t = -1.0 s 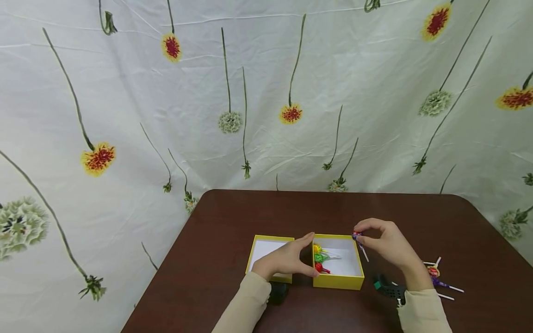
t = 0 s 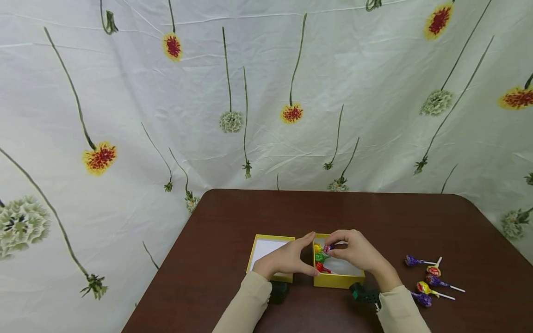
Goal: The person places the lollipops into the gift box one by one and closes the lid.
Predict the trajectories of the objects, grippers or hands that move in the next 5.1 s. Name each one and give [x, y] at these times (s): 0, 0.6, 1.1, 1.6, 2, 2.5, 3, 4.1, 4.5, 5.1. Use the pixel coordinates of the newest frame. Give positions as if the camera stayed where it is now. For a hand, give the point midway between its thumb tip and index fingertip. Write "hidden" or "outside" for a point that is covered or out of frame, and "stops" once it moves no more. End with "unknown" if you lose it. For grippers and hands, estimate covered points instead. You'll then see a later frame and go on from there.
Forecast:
purple lollipop: [328, 249] [321, 257] stops
purple lollipop: [411, 262] [411, 262] [411, 262] [411, 262] [411, 262] [411, 262] hidden [410, 260] [409, 259] [403, 248]
right hand: [315, 249] [307, 258] [307, 257] [308, 256] [309, 254] [332, 238] [368, 237] [398, 254] [396, 255] [390, 245]

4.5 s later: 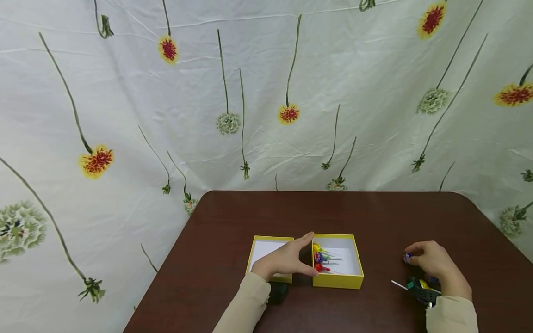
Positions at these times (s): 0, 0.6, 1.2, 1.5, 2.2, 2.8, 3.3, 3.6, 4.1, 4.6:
purple lollipop: [407, 257] [401, 246] [386, 234] [374, 231] [348, 229] [327, 239] [319, 244] stops
right hand: [394, 254] [388, 244] [373, 234] [361, 231] [336, 229] [316, 238] [307, 243] stops

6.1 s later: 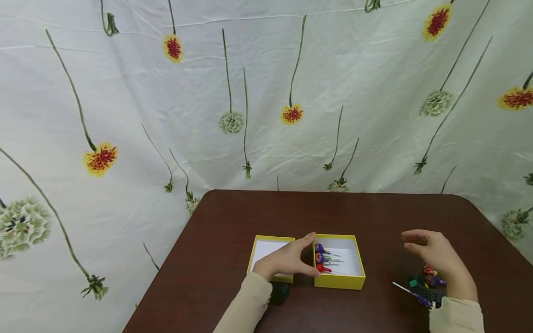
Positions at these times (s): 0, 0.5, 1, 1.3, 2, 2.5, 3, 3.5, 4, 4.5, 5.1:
yellow and red lollipop: [430, 270] [430, 270] [428, 265] [425, 265] [419, 261] [409, 254] [392, 241] [375, 236] [356, 237] [338, 247] [327, 264]
right hand: [391, 240] [418, 252] [414, 260] [412, 260] [404, 260] [395, 252] [378, 240] [361, 234] [341, 236] [324, 247] [315, 264]

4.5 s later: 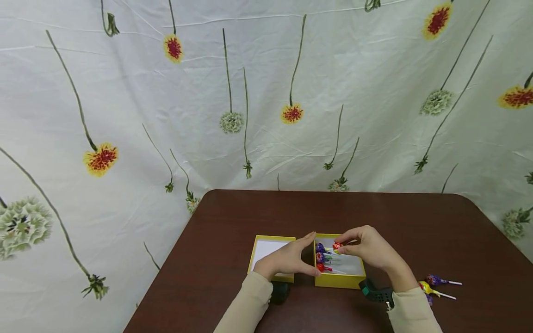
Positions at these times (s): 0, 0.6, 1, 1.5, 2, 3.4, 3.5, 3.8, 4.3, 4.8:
yellow and red lollipop: [338, 247] [327, 264] [323, 267] stops
right hand: [324, 247] [315, 263] [312, 266] [312, 267] [314, 266] [418, 264] [418, 266] [421, 272] [421, 273] [414, 272]

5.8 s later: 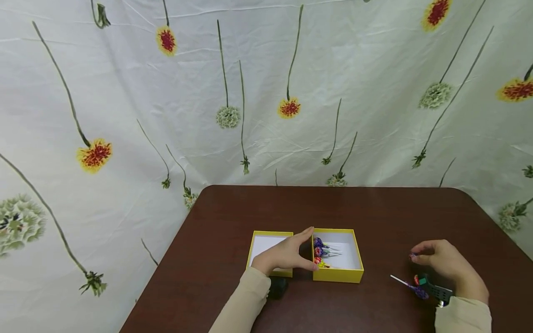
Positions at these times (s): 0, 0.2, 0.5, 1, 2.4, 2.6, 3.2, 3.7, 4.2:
purple lollipop: [414, 257] [410, 253] [398, 241] [379, 231] [330, 245] [327, 251] [327, 255] stops
right hand: [399, 255] [395, 251] [383, 242] [366, 232] [318, 245] [316, 251] stops

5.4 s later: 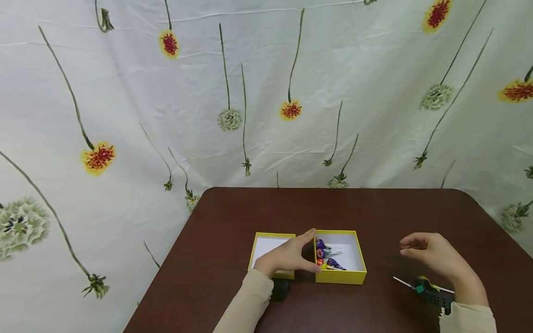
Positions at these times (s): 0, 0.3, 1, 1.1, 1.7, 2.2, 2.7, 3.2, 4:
yellow and red lollipop: [423, 281] [423, 281] [422, 280] [422, 280] [419, 280] [418, 280] [415, 274] [403, 265] [371, 249]
right hand: [388, 248] [405, 264] [408, 277] [407, 277] [405, 275] [402, 277] [400, 269] [388, 263] [358, 249]

